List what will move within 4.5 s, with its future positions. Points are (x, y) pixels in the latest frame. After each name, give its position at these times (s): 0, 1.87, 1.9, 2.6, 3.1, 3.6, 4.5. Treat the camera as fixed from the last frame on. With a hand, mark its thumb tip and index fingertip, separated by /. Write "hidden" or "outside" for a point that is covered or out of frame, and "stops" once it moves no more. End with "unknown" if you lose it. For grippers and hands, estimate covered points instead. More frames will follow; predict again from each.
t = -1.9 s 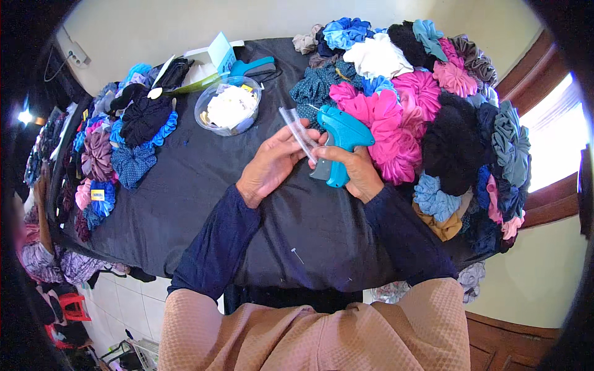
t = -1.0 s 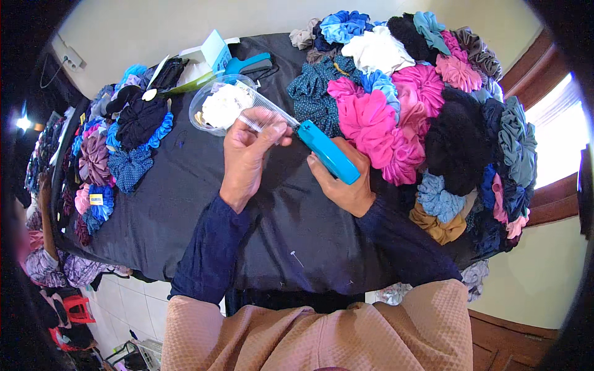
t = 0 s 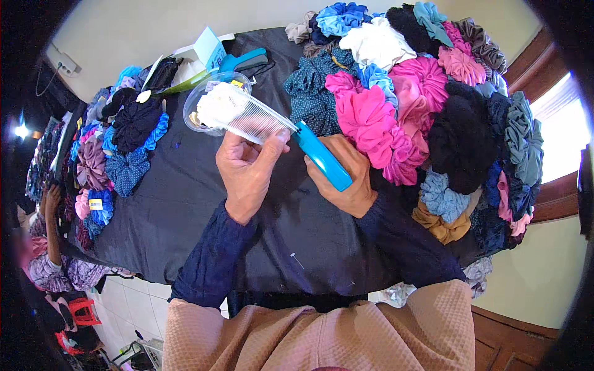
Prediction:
teal tagging gun: (323, 157) (318, 160) (319, 160) (333, 147) (331, 145) (323, 156) (318, 158)
clear plastic fastener strip: (259, 119) (257, 141) (258, 142) (295, 108) (323, 89) (303, 96) (293, 103)
left hand: (280, 136)/(271, 120) (287, 136)/(286, 127) (288, 136)/(287, 127) (268, 142)/(271, 116) (253, 127)/(265, 103) (279, 127)/(302, 125) (280, 134)/(291, 133)
right hand: (313, 158)/(315, 147) (312, 165)/(313, 145) (313, 165)/(313, 145) (307, 161)/(309, 148) (321, 161)/(306, 160) (324, 170)/(305, 177) (316, 174)/(301, 179)

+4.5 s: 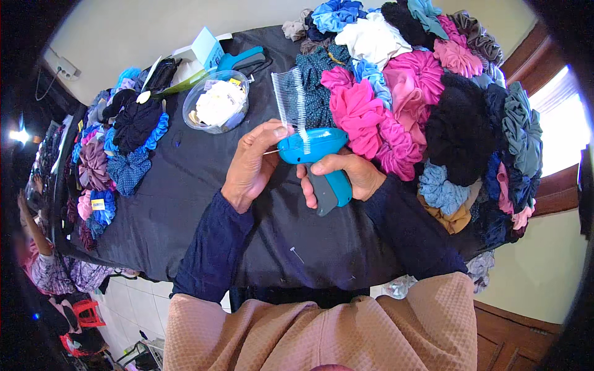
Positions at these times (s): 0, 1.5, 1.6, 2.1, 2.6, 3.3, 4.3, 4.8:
teal tagging gun: (316, 153) (335, 130) (342, 119) (347, 109) (340, 109) stops
clear plastic fastener strip: (290, 99) (321, 72) (332, 67) (341, 60) (328, 66) (324, 58) stops
dark teal polka-dot scrunchie: (314, 108) (300, 99) (298, 108) (286, 144) (268, 154) (262, 161) stops
left hand: (277, 130)/(288, 129) (306, 156)/(314, 134) (305, 145)/(315, 126) (276, 153)/(275, 150) (261, 130)/(253, 136) (249, 126)/(228, 106) (245, 123)/(230, 119) (247, 123)/(233, 119)
right hand: (314, 168)/(299, 174) (328, 145)/(312, 149) (332, 133)/(317, 137) (333, 111)/(324, 113) (320, 111)/(321, 106) (321, 112)/(321, 110) stops

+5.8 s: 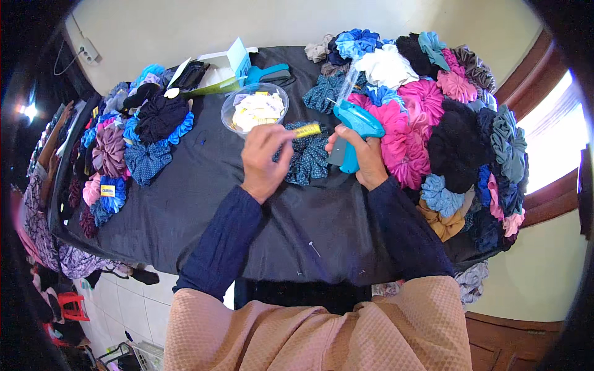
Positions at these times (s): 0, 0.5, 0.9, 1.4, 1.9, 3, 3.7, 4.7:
teal tagging gun: (356, 125) (352, 130) (342, 137) (341, 137) (340, 136) (340, 138) (347, 134) (346, 133)
clear plastic fastener strip: (348, 81) (344, 84) (323, 92) (320, 93) (316, 94) (313, 97) (325, 96) (327, 92)
left hand: (287, 143)/(291, 135) (306, 149)/(304, 131) (300, 144)/(297, 131) (308, 140)/(309, 132) (295, 137)/(292, 125) (299, 142)/(297, 129) (296, 148)/(287, 130) (278, 134)/(275, 132)
right hand: (340, 129)/(338, 127) (332, 139)/(333, 131) (325, 147)/(324, 140) unknown

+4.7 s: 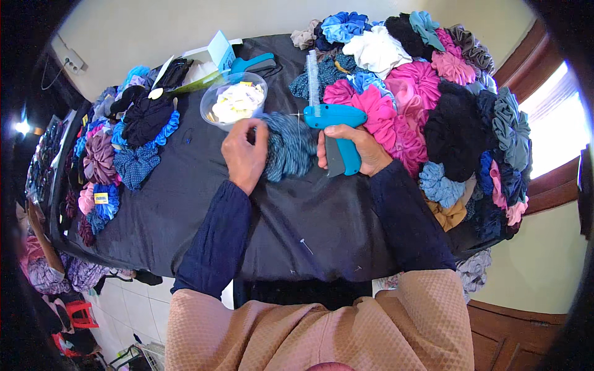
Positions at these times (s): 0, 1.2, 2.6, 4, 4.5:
clear plastic fastener strip: (313, 80) (300, 89) (291, 89) (296, 87) (298, 88)
left hand: (265, 127)/(262, 125) (266, 135)/(265, 129) (276, 128)/(277, 122) (281, 131)/(281, 121) (282, 135)/(286, 123)
right hand: (328, 130)/(319, 140) (319, 135)/(314, 141) (312, 136)/(309, 139) (312, 134)/(307, 135) (310, 137)/(304, 136)

